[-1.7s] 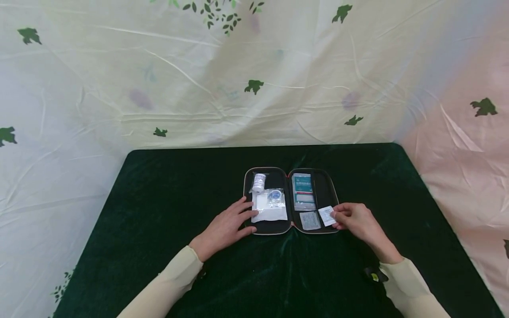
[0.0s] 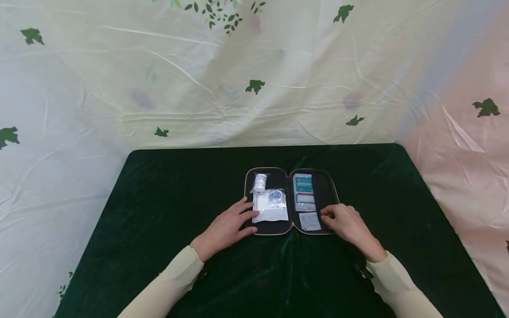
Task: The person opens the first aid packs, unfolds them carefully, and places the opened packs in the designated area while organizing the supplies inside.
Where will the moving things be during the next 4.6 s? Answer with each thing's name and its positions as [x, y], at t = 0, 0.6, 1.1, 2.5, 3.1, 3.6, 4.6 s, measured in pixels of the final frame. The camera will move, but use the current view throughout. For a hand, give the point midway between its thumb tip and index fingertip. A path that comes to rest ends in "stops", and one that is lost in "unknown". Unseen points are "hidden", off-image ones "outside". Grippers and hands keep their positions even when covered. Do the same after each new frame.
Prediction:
blue tape roll in clear wrapper: [275, 196] [275, 196] [275, 196] [275, 197] [289, 192] [311, 197] [311, 195]
right hand: [321, 216] [321, 211] [323, 202] [275, 198] [287, 194] [308, 197] [262, 182]

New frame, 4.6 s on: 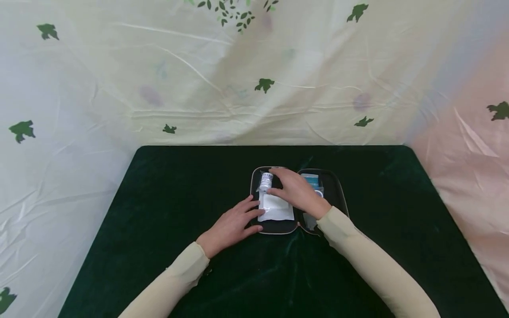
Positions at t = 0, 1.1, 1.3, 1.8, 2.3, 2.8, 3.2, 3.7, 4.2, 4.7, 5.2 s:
wrapped white bandage roll: [266, 182] [285, 176] [297, 175] [310, 178] [309, 180] [311, 178] stops
large white gauze packet: [275, 206] [275, 206] [275, 206] [275, 206] [275, 206] [275, 206] [275, 206] [275, 206] [277, 204] [275, 202] [275, 191]
right hand: [269, 181] [288, 176] [300, 175] [312, 178] [310, 179] [288, 182] stops

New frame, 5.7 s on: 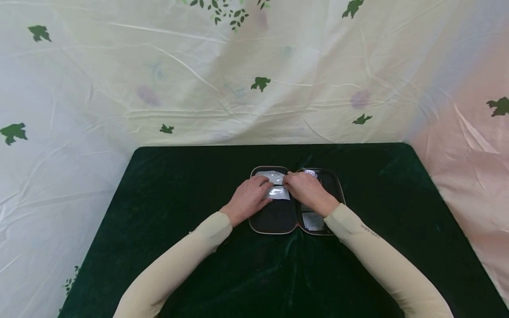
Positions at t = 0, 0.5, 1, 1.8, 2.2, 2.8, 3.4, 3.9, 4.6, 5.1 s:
blue tape roll in clear wrapper: [316, 196] [316, 196] [316, 196] [316, 196] [316, 196] [316, 196] [317, 198] [311, 191] [274, 189] [264, 198]
left hand: [274, 192] [273, 190] [272, 190] [271, 199] [264, 205] [260, 210] [260, 207] stops
right hand: [285, 186] [286, 186] [285, 186] [292, 183] [313, 179] [316, 195] [316, 196] [313, 186] [278, 184] [265, 195]

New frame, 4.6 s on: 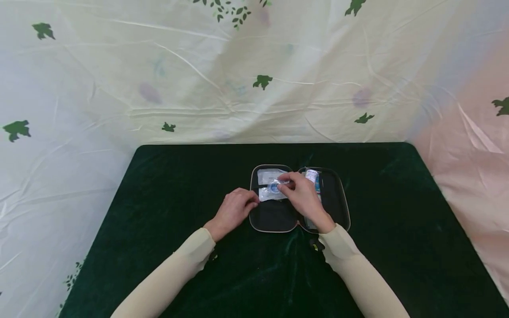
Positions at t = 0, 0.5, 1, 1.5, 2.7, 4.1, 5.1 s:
blue tape roll in clear wrapper: [275, 187] [265, 197] [263, 210] [264, 215] stops
wrapped white bandage roll: [311, 177] [311, 177] [311, 177] [311, 177] [309, 179] [310, 176] [289, 184]
left hand: [259, 203] [260, 203] [260, 202] [260, 203] [259, 203] [269, 207] [269, 205]
right hand: [280, 183] [267, 194] [264, 202] [264, 199] [313, 165] [312, 174] [290, 181]

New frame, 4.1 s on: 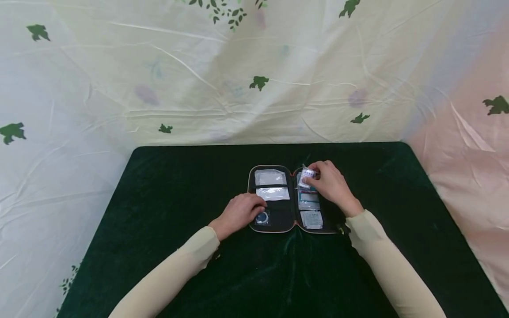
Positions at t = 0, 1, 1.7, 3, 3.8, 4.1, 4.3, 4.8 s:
wrapped white bandage roll: [307, 177] [286, 184] [279, 193] [279, 212] [278, 213] stops
left hand: [266, 207] [267, 206] [267, 205] [267, 206] [267, 221] stops
right hand: [308, 174] [287, 181] [279, 191] [280, 203] [279, 215] [279, 217] stops

